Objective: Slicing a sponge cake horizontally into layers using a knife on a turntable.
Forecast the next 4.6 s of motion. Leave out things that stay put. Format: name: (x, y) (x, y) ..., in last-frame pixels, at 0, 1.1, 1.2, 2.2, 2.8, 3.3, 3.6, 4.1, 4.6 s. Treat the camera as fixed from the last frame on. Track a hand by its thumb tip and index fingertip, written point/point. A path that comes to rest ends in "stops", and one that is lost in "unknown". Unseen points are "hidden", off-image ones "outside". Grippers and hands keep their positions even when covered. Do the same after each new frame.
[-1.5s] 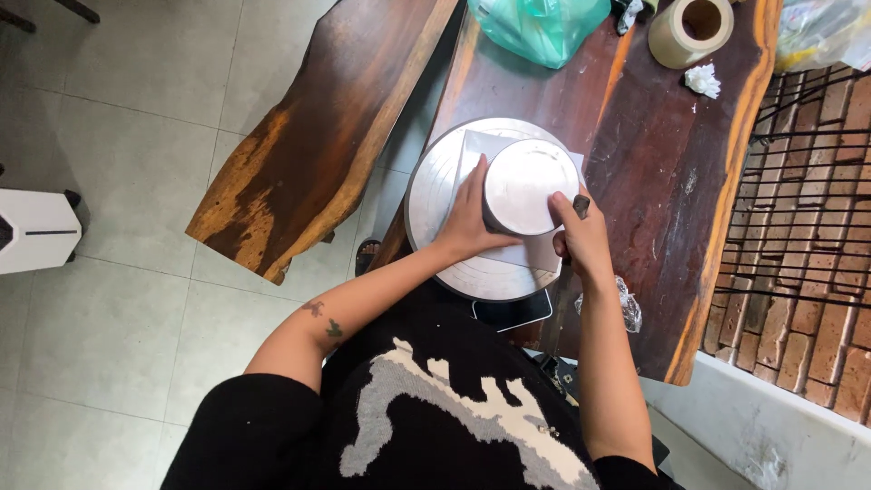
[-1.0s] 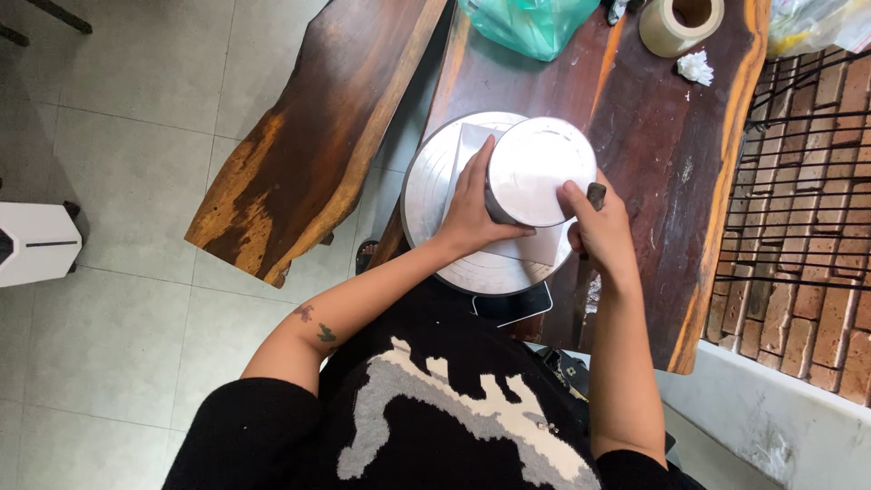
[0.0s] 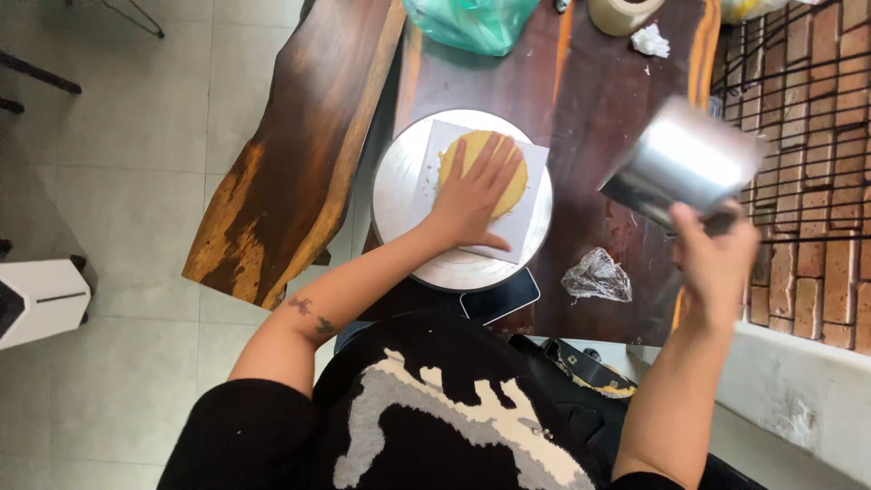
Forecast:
round metal cake pan: (683, 166) (602, 201) stops
round yellow sponge cake: (483, 174) (479, 177) (481, 177) (480, 183) (481, 177) (475, 172) (468, 169) stops
long knife with dark handle: (719, 222) (546, 215) (531, 214) (636, 291) (592, 280) (516, 234) (508, 232) (492, 222) (490, 210)
left hand: (507, 250)/(517, 153) (490, 225)/(422, 143) (490, 224)/(430, 144) (486, 225)/(488, 183) (496, 224)/(514, 182) (495, 222)/(504, 165) (479, 216)/(499, 165) (482, 213)/(496, 161) (482, 207)/(491, 158)
right hand: (680, 213)/(693, 212) (525, 224)/(537, 189) (506, 226)/(516, 193) (611, 267)/(613, 242) (579, 378)/(568, 345) (486, 290)/(509, 278) (495, 279)/(485, 268) (481, 275)/(470, 263) (481, 261)/(471, 248)

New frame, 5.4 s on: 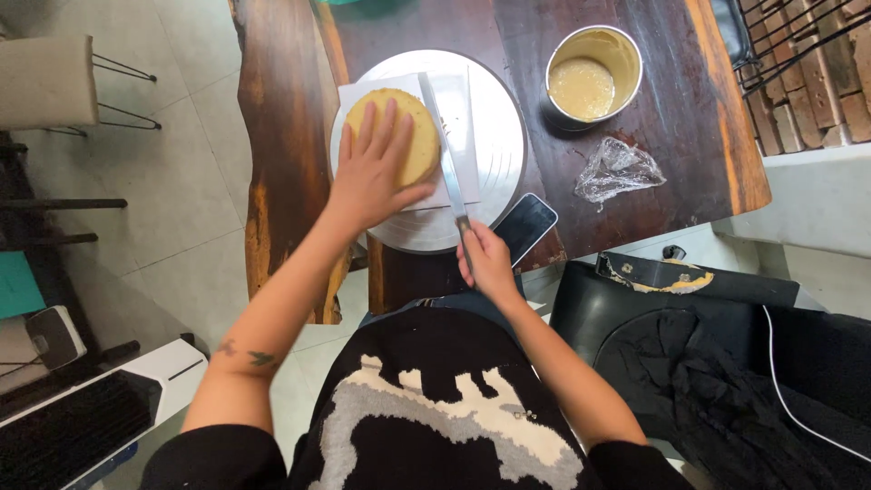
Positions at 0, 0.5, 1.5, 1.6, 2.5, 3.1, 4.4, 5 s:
round yellow sponge cake: (391, 137) (390, 146) (400, 164) (400, 162) (417, 169) (431, 157) (431, 125) (416, 121)
long knife with dark handle: (450, 174) (450, 194) (439, 216) (442, 211) (472, 234) (478, 229) (467, 222) (455, 209)
square white cake board: (408, 142) (407, 148) (402, 169) (400, 169) (411, 186) (428, 178) (435, 161) (426, 149)
round silver cake turntable: (427, 151) (427, 149) (413, 160) (414, 161) (407, 172) (418, 170) stops
left hand: (433, 193)/(411, 119) (427, 175)/(404, 126) (417, 209)/(408, 146) (431, 199)/(405, 142) (420, 218)/(427, 163) (454, 191)/(435, 147) (470, 162)/(447, 102) (438, 166)/(434, 101)
right hand: (470, 233)/(458, 225) (469, 251)/(459, 241) (443, 263)/(436, 261) (445, 262)/(441, 246) (481, 286)/(475, 264) (481, 289)/(475, 268) (465, 291)/(474, 257) (455, 275)/(464, 243)

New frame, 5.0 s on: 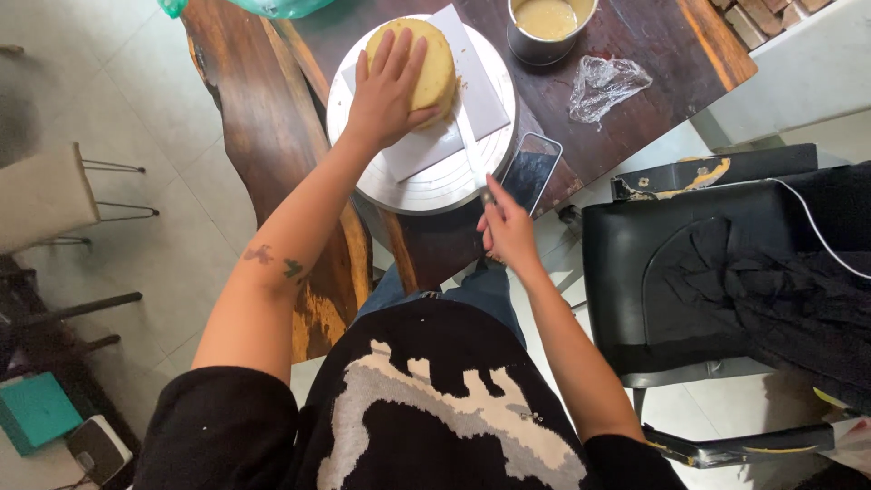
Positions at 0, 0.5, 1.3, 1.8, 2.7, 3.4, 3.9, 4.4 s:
round yellow sponge cake: (410, 68) (401, 73) (405, 81) (400, 79) (398, 90) (399, 100) (397, 92) (393, 90)
long knife with dark handle: (470, 143) (451, 150) (449, 141) (433, 130) (426, 145) (431, 162) (425, 157) (423, 157)
square white cake board: (426, 94) (418, 98) (420, 96) (415, 94) (406, 93) (414, 104) (405, 99) (400, 100)
left hand: (441, 109)/(423, 41) (441, 93)/(408, 42) (369, 99)/(370, 73) (382, 115)/(367, 92) (440, 137)/(361, 86) (344, 108)/(328, 75) (352, 100)/(365, 81) (354, 114)/(352, 94)
right hand: (489, 208)/(487, 176) (466, 210)/(465, 178) (469, 202)/(465, 170) (447, 178)/(446, 145) (433, 180)/(437, 151) (449, 222)/(448, 189) (436, 207)/(438, 172) (430, 198)/(434, 162)

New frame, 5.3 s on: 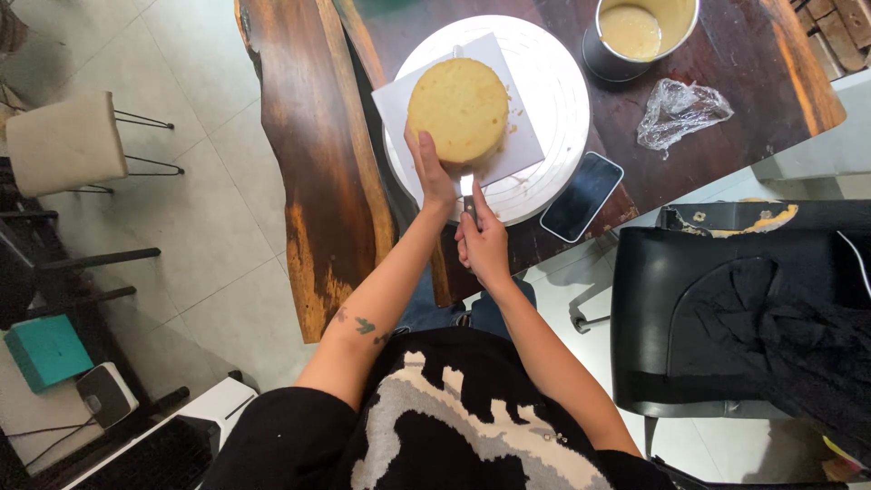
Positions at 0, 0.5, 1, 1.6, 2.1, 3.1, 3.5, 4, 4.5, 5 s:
round yellow sponge cake: (459, 110) (461, 113) (467, 122) (469, 126) (488, 131) (498, 123) (502, 121) (505, 112) stops
long knife with dark handle: (465, 170) (470, 180) (464, 170) (466, 174) (456, 171) (489, 265) (618, 243) (577, 198) (569, 199) (551, 172)
square white cake board: (459, 122) (460, 126) (466, 134) (466, 137) (490, 150) (492, 146) (498, 147) (500, 140) stops
left hand: (425, 136)/(421, 110) (401, 112)/(427, 85) (438, 146)/(426, 119) (407, 119)/(434, 95) (424, 129)/(433, 99) (512, 176)/(485, 82) (515, 169)/(506, 94) (525, 153)/(503, 85) (530, 169)/(518, 98) (531, 161)/(535, 111)
right hand: (467, 216)/(475, 184) (471, 215)/(464, 210) (462, 218)/(454, 214) (465, 221)/(457, 216) (461, 219)/(455, 215) (519, 321)/(511, 319) (631, 319)/(620, 306) (575, 262)/(569, 253) (564, 257)/(557, 245) (548, 245)/(543, 237)

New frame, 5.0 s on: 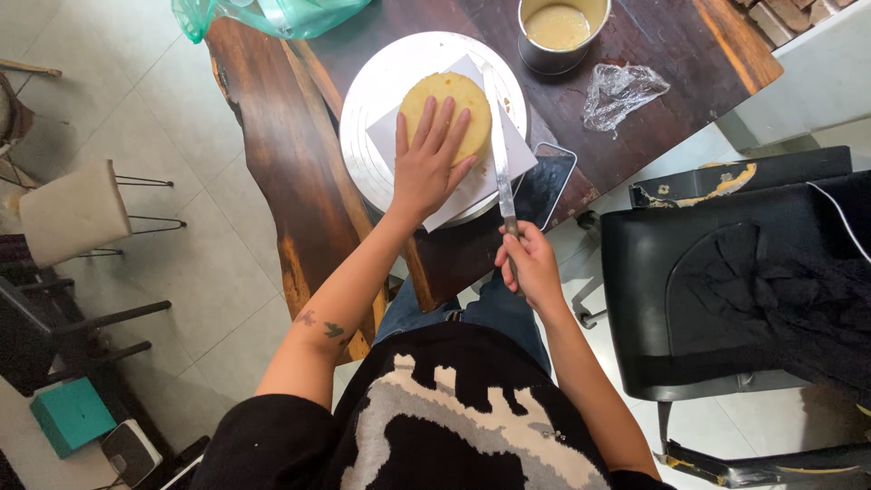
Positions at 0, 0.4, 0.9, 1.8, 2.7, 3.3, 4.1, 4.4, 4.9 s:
round yellow sponge cake: (444, 118) (447, 110) (445, 99) (428, 80) (402, 92) (390, 114) (398, 125) (404, 137) (418, 139)
long knife with dark handle: (501, 166) (499, 178) (496, 141) (478, 156) (462, 160) (450, 150) (465, 206) (458, 169) (473, 192)
square white cake board: (449, 142) (455, 138) (460, 127) (445, 103) (418, 104) (403, 119) (401, 136) (408, 148) (419, 156)
left hand: (478, 158)/(471, 112) (485, 137)/(465, 95) (472, 137)/(463, 96) (469, 113)/(448, 74) (438, 121)/(433, 83) (421, 157)/(409, 106) (441, 140)/(409, 106) (422, 179)/(412, 136) (447, 165)/(423, 130)
right hand: (509, 235)/(504, 229) (503, 238)/(498, 228) (499, 207)/(494, 195) (482, 217)/(476, 206) (472, 219)/(467, 207) (465, 204)/(460, 196) (482, 266)/(476, 252) (471, 221)/(466, 212) (486, 245)/(479, 233)

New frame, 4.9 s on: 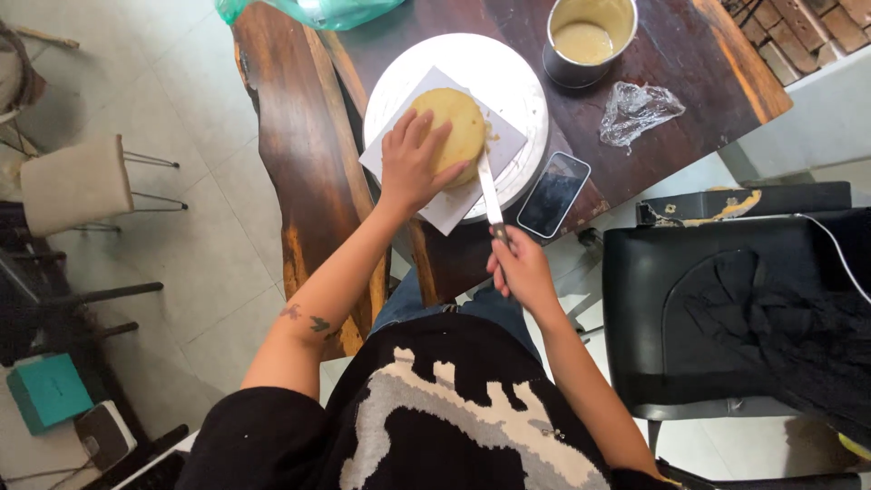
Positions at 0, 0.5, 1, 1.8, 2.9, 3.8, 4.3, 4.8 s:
round yellow sponge cake: (442, 133) (450, 126) (454, 131) (460, 145) (460, 131) (468, 125) (477, 128) (478, 112)
long knife with dark handle: (490, 191) (487, 194) (489, 187) (482, 201) (469, 189) (472, 181) (475, 186) (469, 164)
square white cake board: (442, 150) (449, 149) (451, 151) (455, 162) (457, 149) (470, 142) (481, 136) (480, 119)
left hand: (469, 161)/(448, 125) (484, 148)/(452, 122) (409, 126)/(419, 101) (408, 131)/(425, 109) (412, 132)/(433, 108) (416, 127)/(436, 100) (431, 130)/(438, 103) (428, 126)/(434, 98)
right hand: (499, 243)/(492, 231) (495, 247)/(490, 235) (496, 235)/(499, 203) (487, 250)/(492, 217) (472, 235)/(477, 202) (474, 219)/(480, 187) (479, 230)/(483, 197) (475, 211)/(478, 177)

